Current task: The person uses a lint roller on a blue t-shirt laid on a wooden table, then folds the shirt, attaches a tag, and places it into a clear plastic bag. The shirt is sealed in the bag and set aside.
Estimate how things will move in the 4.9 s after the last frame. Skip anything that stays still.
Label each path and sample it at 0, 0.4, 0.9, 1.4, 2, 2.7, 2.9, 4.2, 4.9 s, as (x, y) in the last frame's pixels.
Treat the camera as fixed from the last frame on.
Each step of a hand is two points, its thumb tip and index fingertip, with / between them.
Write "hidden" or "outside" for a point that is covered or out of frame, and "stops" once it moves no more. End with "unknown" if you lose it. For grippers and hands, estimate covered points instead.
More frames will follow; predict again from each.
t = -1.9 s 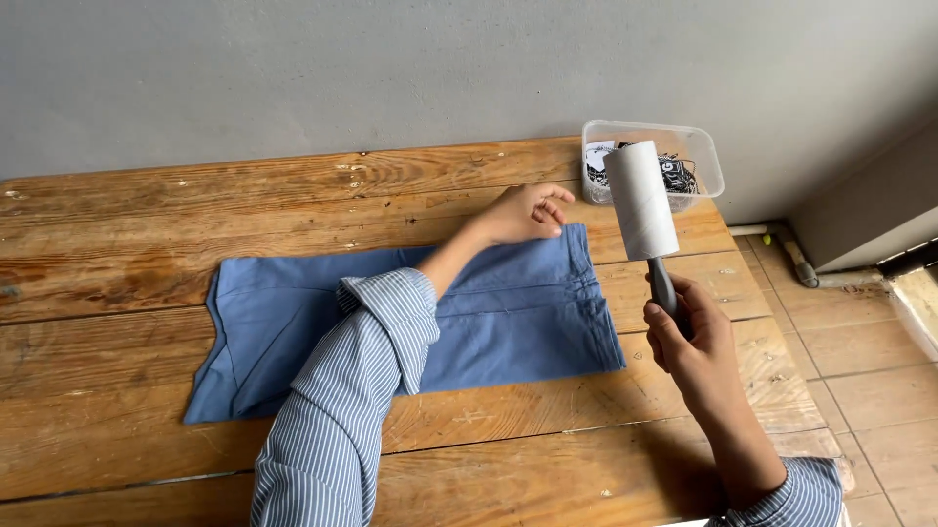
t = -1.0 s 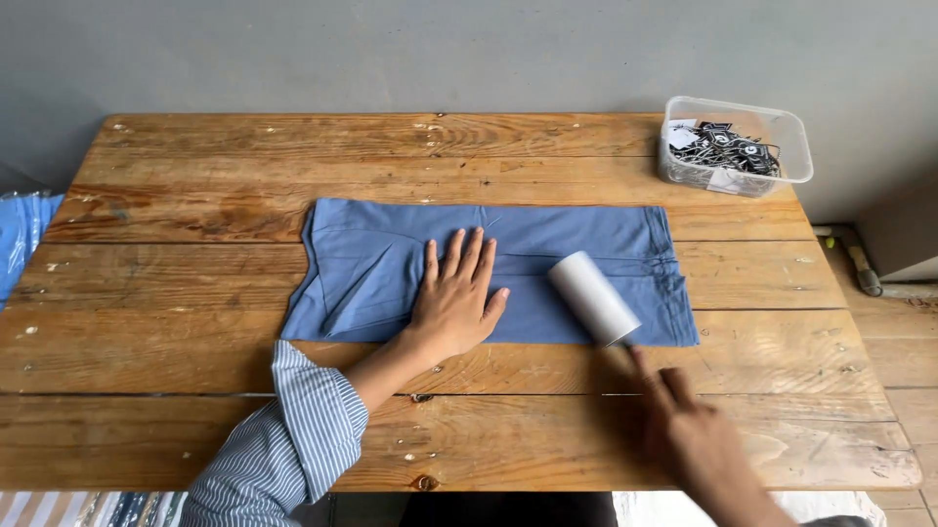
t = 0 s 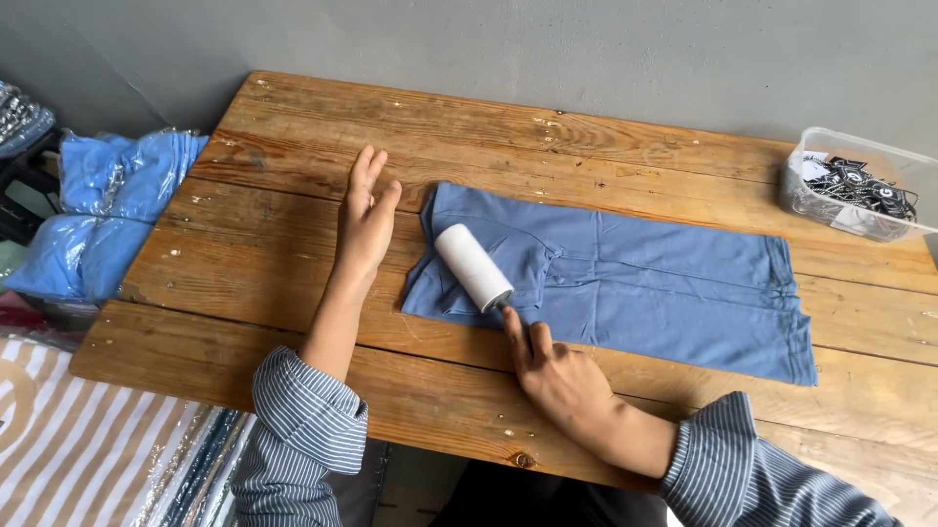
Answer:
blue t-shirt: (604, 281) (604, 281) (604, 281) (624, 293) (718, 299) (597, 270) (592, 282) (594, 275) (594, 275)
white lint roller with gray handle: (482, 281) (508, 212) (648, 138) (667, 129) (667, 129) (667, 129) (667, 129) (671, 217) (619, 255)
left hand: (396, 185)/(369, 145) (376, 172)/(342, 127) (639, 247)/(654, 199) (795, 249)/(798, 241) (616, 199)/(628, 198) (550, 248)/(553, 230) (539, 264)/(533, 240) (689, 390)/(703, 322) (685, 389)/(697, 325)
right hand: (543, 359)/(513, 311) (566, 283)/(543, 244) (703, 185)/(708, 143) (788, 261)/(810, 257) (830, 215)/(825, 229) (794, 229)/(751, 231) (747, 255)/(728, 249) (730, 245)/(718, 223) (677, 266)/(658, 246)

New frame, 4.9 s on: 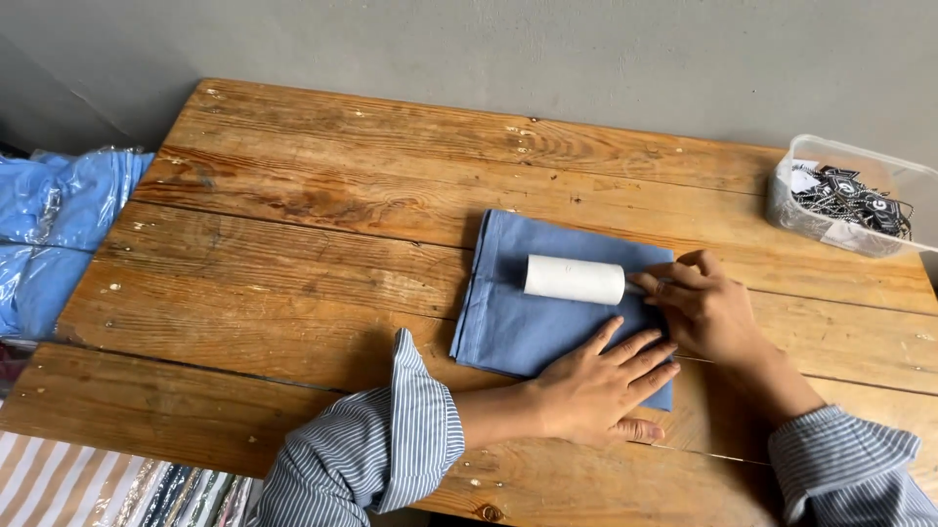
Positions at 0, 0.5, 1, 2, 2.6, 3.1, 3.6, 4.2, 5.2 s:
blue t-shirt: (564, 313) (564, 313) (564, 313) (564, 313) (576, 305) (649, 153) (626, 312) stops
white lint roller with gray handle: (594, 281) (561, 256) (597, 230) (670, 343) (737, 317) outside (753, 292) (697, 215) (560, 362)
left hand: (662, 435)/(676, 360) (659, 435)/(674, 363) (553, 328)/(556, 325) (588, 364)/(575, 293) (662, 262)/(657, 252) (649, 59)/(653, 40) (538, 352)/(545, 353) (571, 367)/(569, 312) (511, 301)/(504, 277)
right hand: (655, 292)/(634, 272) (621, 266)/(603, 252) (645, 332)/(625, 276) (687, 451)/(688, 383) (678, 394)/(694, 364) (795, 163)/(857, 159) (750, 361)/(765, 359) (723, 264)/(738, 254) (625, 450)/(595, 398)

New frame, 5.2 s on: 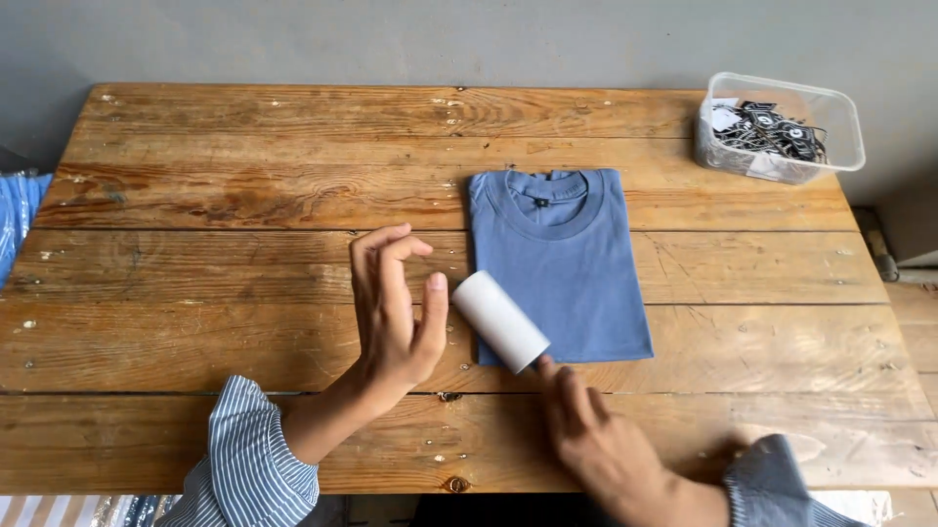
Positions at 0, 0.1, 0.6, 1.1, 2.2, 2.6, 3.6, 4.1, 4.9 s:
white lint roller with gray handle: (511, 332) (499, 345) (642, 296) (665, 213) (579, 86) stops
black hang tag with string: hidden hidden hidden hidden hidden hidden (613, 213) (558, 234) (554, 249)
left hand: (433, 278)/(426, 255) (430, 280)/(423, 251) (608, 390)/(618, 305) (613, 396)/(609, 316) (605, 357)/(628, 335) (630, 410)/(632, 334) (576, 205)/(569, 160) (565, 235)/(560, 193) (551, 235)/(551, 234)
right hand: (582, 407)/(547, 362) (579, 431)/(536, 369) (662, 392)/(666, 331) (698, 300)/(691, 240) (779, 137)/(771, 134) (777, 119)/(749, 115) (628, 200)/(601, 205) (575, 234)/(552, 209) (601, 218)/(592, 207)

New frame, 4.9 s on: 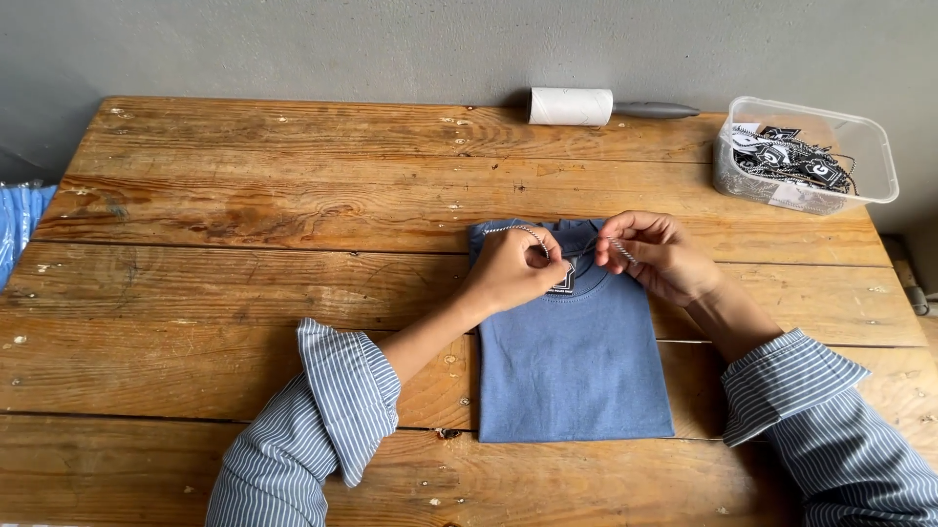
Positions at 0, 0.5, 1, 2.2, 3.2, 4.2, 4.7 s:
black hang tag with string: (561, 278) (555, 289) (554, 290) (553, 290) (545, 292) (549, 290) (560, 282)
left hand: (559, 265)/(559, 263) (548, 245)/(550, 246) (545, 260)/(554, 246) (546, 256)/(552, 247) (532, 253)/(541, 244) (514, 208)/(515, 216) (516, 202)/(516, 211)
right hand: (612, 247)/(603, 235) (584, 245)/(584, 239) (584, 246)/(575, 238) (568, 259)/(564, 250) (558, 256)/(555, 247) (554, 280)/(554, 272) (560, 282)/(558, 263)

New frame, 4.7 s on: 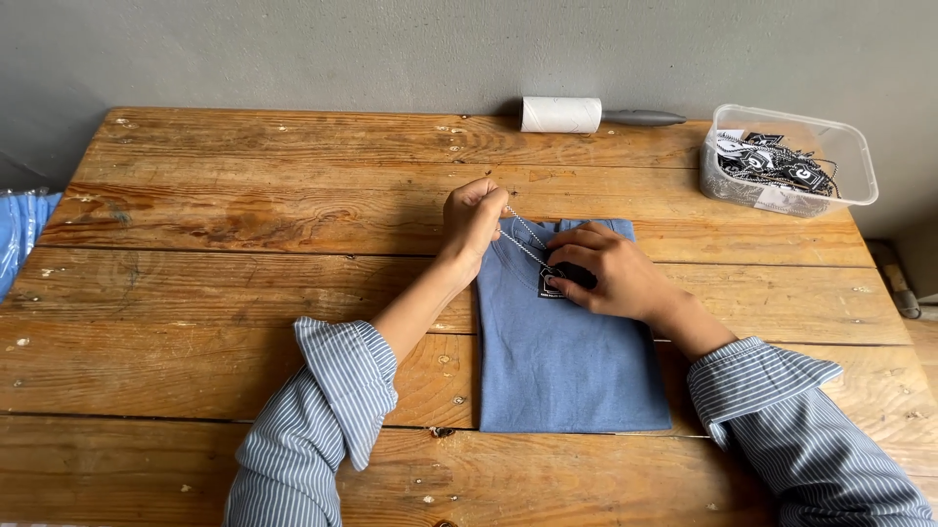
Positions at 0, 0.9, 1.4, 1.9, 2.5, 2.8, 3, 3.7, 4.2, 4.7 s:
left hand: (506, 205)/(507, 213) (526, 223)/(515, 177) (531, 223)/(525, 222) (530, 232)/(522, 227) (527, 232)/(522, 228) (525, 233)/(521, 228) (525, 231)/(520, 228) (527, 224)/(521, 221) (534, 233)/(535, 218) (521, 219)/(524, 213)
right hand: (549, 281)/(547, 263) (522, 237)/(522, 197) (528, 239)/(533, 226) (535, 242)/(533, 232) (525, 244)/(526, 230) (528, 246)/(532, 232) (541, 227)/(544, 219) (528, 238)/(529, 218) (527, 231)/(527, 209) (532, 227)/(533, 226)

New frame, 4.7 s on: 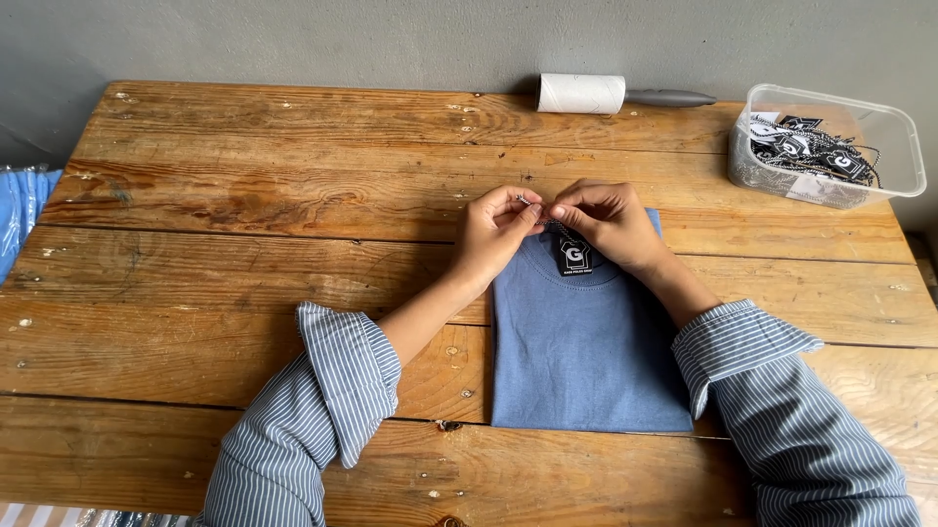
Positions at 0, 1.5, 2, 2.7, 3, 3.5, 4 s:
left hand: (538, 205)/(541, 198) (538, 220)/(557, 212) (548, 246)/(547, 255) (558, 292)/(548, 224) (552, 400)/(539, 315) outside outside
right hand: (549, 214)/(550, 213) (553, 220)/(557, 196) (575, 207)/(569, 194) (652, 225)/(654, 180) (660, 326)/(660, 269) outside outside

